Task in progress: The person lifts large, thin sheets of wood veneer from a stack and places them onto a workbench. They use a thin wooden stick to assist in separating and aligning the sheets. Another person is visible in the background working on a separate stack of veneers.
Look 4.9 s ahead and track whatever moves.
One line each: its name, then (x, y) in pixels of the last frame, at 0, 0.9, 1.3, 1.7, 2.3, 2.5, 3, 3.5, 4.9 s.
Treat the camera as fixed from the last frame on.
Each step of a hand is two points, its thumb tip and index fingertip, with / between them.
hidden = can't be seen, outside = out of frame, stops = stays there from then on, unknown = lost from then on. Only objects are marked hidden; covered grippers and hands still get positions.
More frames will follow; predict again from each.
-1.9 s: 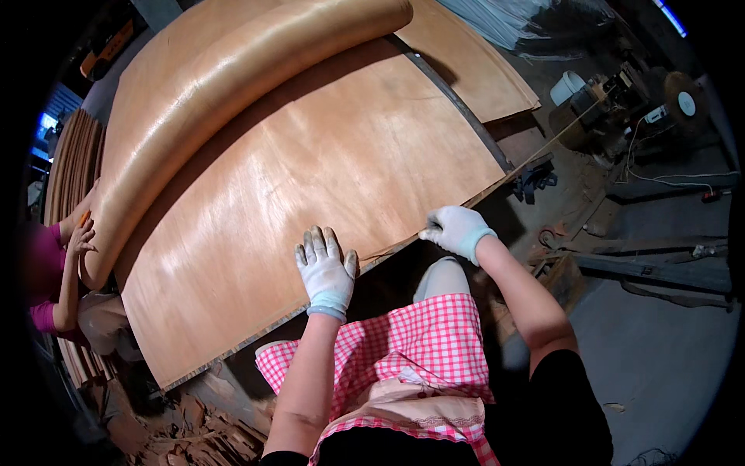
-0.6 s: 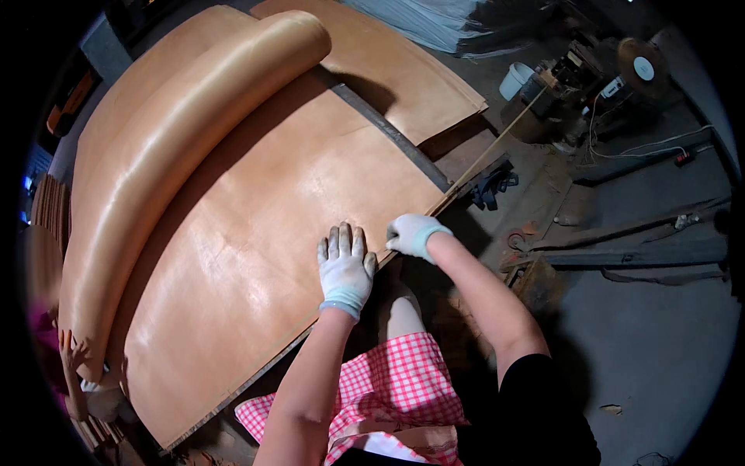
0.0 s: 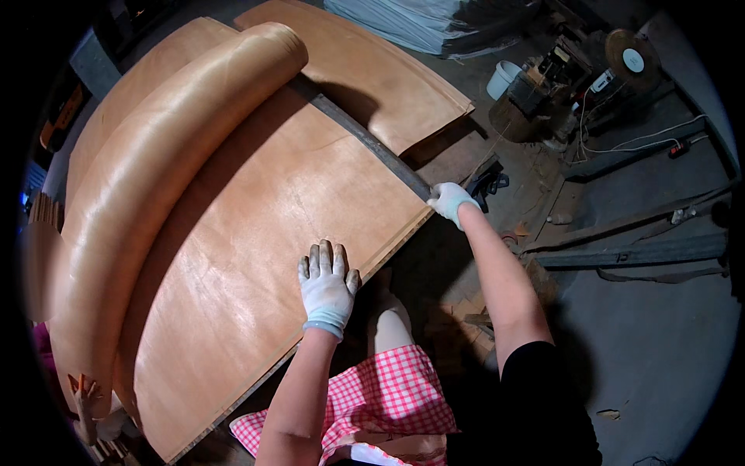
thin brown veneer tape strip: (417, 219) (468, 187) (488, 201) (356, 342) (315, 387) (308, 385) (259, 388) (227, 408) (265, 370)
left hand: (354, 271)/(337, 247) (352, 272)/(334, 247) (339, 352)/(336, 333) (312, 408)/(283, 399) (253, 427)/(254, 424) (245, 424)/(247, 422) (230, 418)/(230, 419) (181, 452)/(184, 453) (172, 452)/outside
right hand: (430, 200)/(436, 196) (442, 210)/(443, 207) (401, 280)/(408, 278) (292, 408)/(291, 397) (239, 429)/(236, 404) (246, 420)/(241, 400) (288, 364)/(298, 346) (350, 284)/(354, 279) (323, 313)/(341, 297)

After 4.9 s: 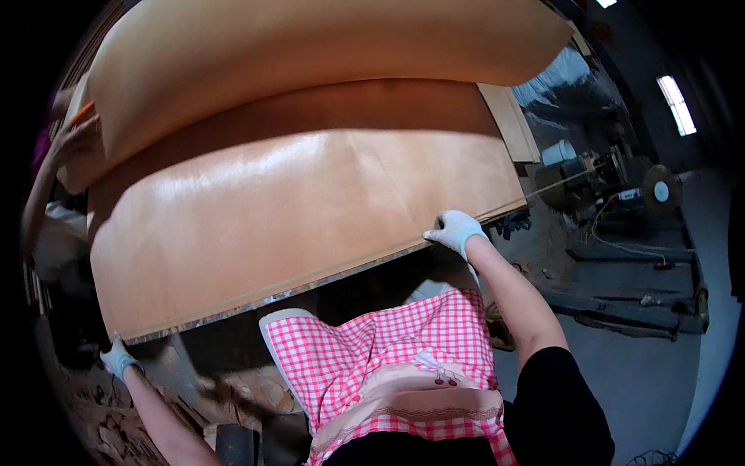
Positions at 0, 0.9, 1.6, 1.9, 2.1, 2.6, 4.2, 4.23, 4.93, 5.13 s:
thin brown veneer tape strip: (338, 267) (465, 220) (560, 204) (551, 219) (522, 232) (337, 285) (465, 227) (462, 226) (515, 215) (556, 203)
left hand: (117, 325)/(104, 343) (391, 240)/(362, 195) (386, 234)/(363, 200) (452, 275)/(448, 255) (421, 299)/(405, 273) (278, 311)/(273, 313) (367, 242)/(339, 206) (387, 239)/(360, 199) (373, 245)/(352, 202) (382, 246)/(356, 223)
right hand: (433, 237)/(448, 234) (484, 216)/(479, 214) (522, 203)/(522, 207) (475, 247)/(470, 244) (411, 295)/(411, 294) (398, 272)/(397, 263) (417, 240)/(425, 235) (416, 240)/(424, 235) (524, 210)/(525, 210) (518, 205)/(520, 206)

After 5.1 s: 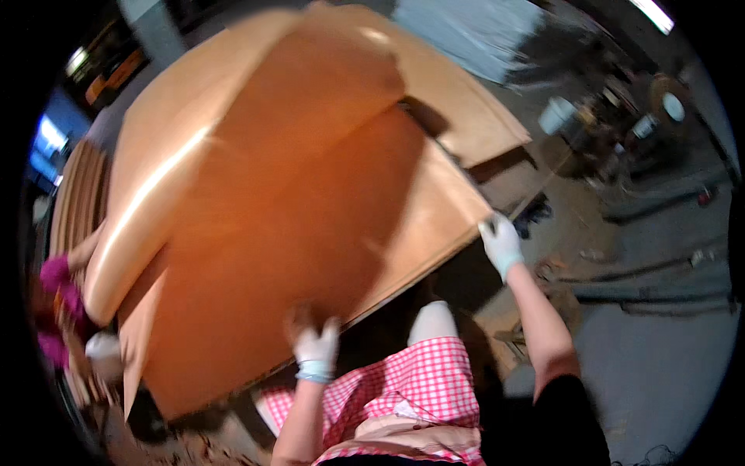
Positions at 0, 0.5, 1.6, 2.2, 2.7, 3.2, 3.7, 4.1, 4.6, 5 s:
thin brown veneer tape strip: (530, 198) (381, 348) (298, 346) (380, 291) (459, 246) (442, 291) (269, 367) (257, 371) (337, 326) (434, 258)
left hand: (332, 320)/(305, 306) (327, 380)/(325, 377) (175, 406)/(169, 409) (343, 309)/(302, 281) (338, 318)/(302, 288) (383, 349)/(370, 336) (207, 391)/(205, 390) (178, 401)/(177, 405) (190, 368)/(175, 367) (342, 316)/(305, 287)
right hand: (480, 222)/(486, 220) (320, 389)/(314, 367) (392, 294)/(409, 282) (388, 290)/(395, 283) (496, 217)/(502, 214) (382, 338)/(386, 328) (379, 311)/(382, 307) (409, 285)/(424, 273) (383, 297)/(401, 284) (387, 293)/(396, 286)

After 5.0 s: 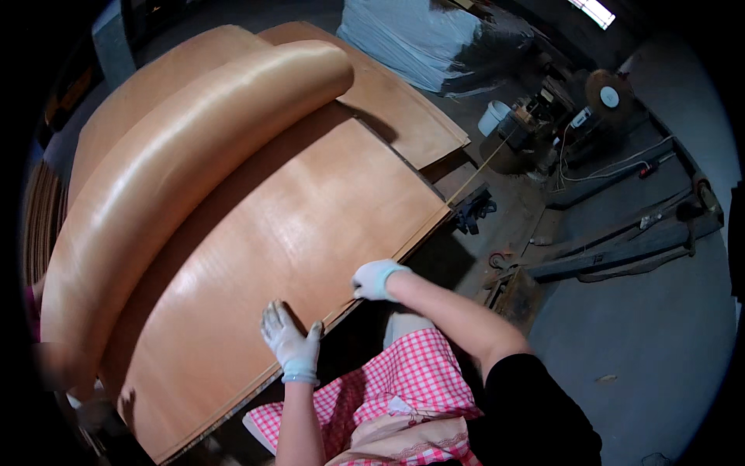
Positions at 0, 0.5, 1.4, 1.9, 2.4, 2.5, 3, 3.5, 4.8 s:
thin brown veneer tape strip: (396, 256) (409, 250) (476, 189) (477, 183) (477, 188) (476, 187) (473, 180) (455, 198) (470, 193)
large thin wood veneer sheet: hidden (178, 184) (178, 184) (290, 237) (282, 217) (283, 213) (283, 216) (266, 209) (289, 246)
left hand: (316, 326)/(275, 302) (308, 336)/(269, 310) (299, 342)/(286, 331) (272, 334)/(280, 349) (272, 334)/(246, 313) (271, 326)/(248, 309) (257, 320)/(245, 311) (252, 314)/(238, 302) (310, 344)/(298, 332)
right hand: (357, 296)/(363, 290) (418, 233)/(413, 224) (436, 231)/(433, 223) (428, 234)/(435, 228) (430, 231)/(428, 226) (431, 225)/(431, 220) (432, 215)/(428, 209) (403, 247)/(401, 241) (451, 205)/(458, 205)

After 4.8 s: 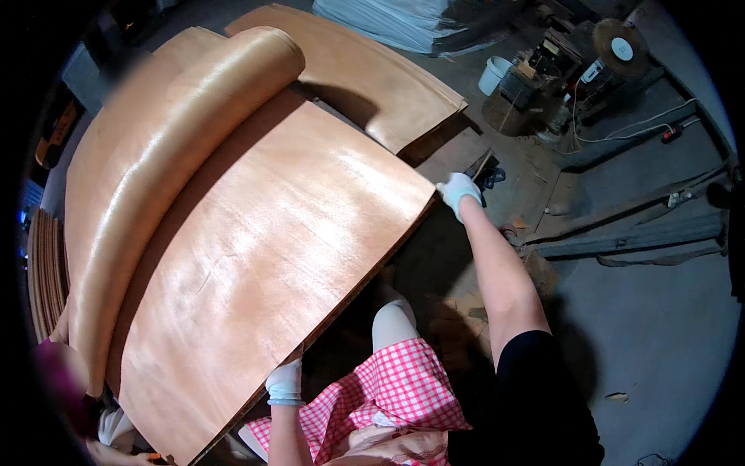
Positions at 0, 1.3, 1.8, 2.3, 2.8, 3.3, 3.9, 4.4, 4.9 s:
thin brown veneer tape strip: (460, 169) (260, 387) (235, 419) (240, 403) (301, 340) (350, 286) (487, 143) (359, 346) (251, 393)
large thin wood veneer sheet: (268, 250) (198, 338) (198, 338) (198, 338) (198, 338) (198, 338) (198, 338) (198, 338) hidden
left hand: (296, 353)/(284, 340) (240, 405)/(237, 405) (186, 462)/(188, 464) (184, 449)/(184, 450) (191, 416)/(173, 420) (293, 336)/(246, 319) (288, 341)/(250, 326) (320, 400)/(311, 392) (211, 428)/(208, 432)
right hand: (437, 186)/(447, 183) (275, 363)/(282, 347) (367, 276)/(374, 269) (342, 294)/(354, 276) (327, 309)/(339, 294) (357, 276)/(359, 270) (436, 188)/(442, 187) (305, 416)/(310, 406) (327, 321)/(330, 312)

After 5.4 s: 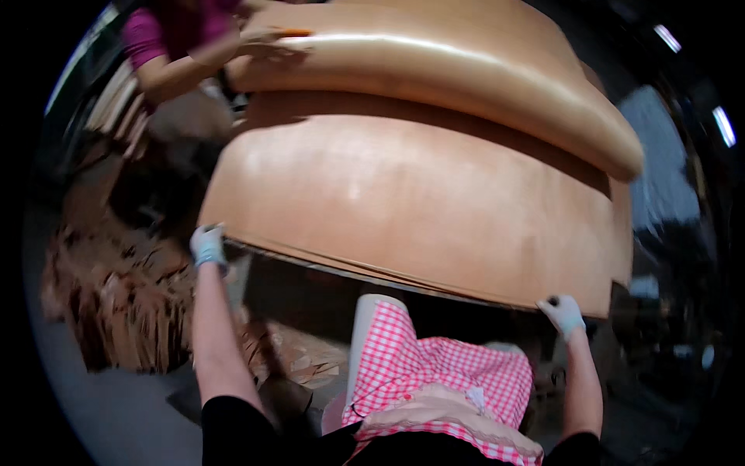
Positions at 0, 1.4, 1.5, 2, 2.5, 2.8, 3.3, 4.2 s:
thin brown veneer tape strip: (378, 271) (615, 326) (624, 320) (598, 345) (465, 301) (386, 277) (386, 274) (544, 305)
left hand: (222, 225)/(216, 224) (494, 290)/(494, 250) (494, 288)/(493, 252) (525, 349)/(524, 338) (425, 296)/(425, 295) (233, 228)/(233, 235) (217, 217)/(216, 217) (499, 292)/(499, 248)
right hand: (540, 304)/(548, 305) (598, 310)/(598, 314) (599, 309)/(600, 311) (523, 350)/(520, 345) (500, 317)/(500, 310) (553, 305)/(554, 301) (542, 307)/(548, 305) (554, 309)/(551, 305)

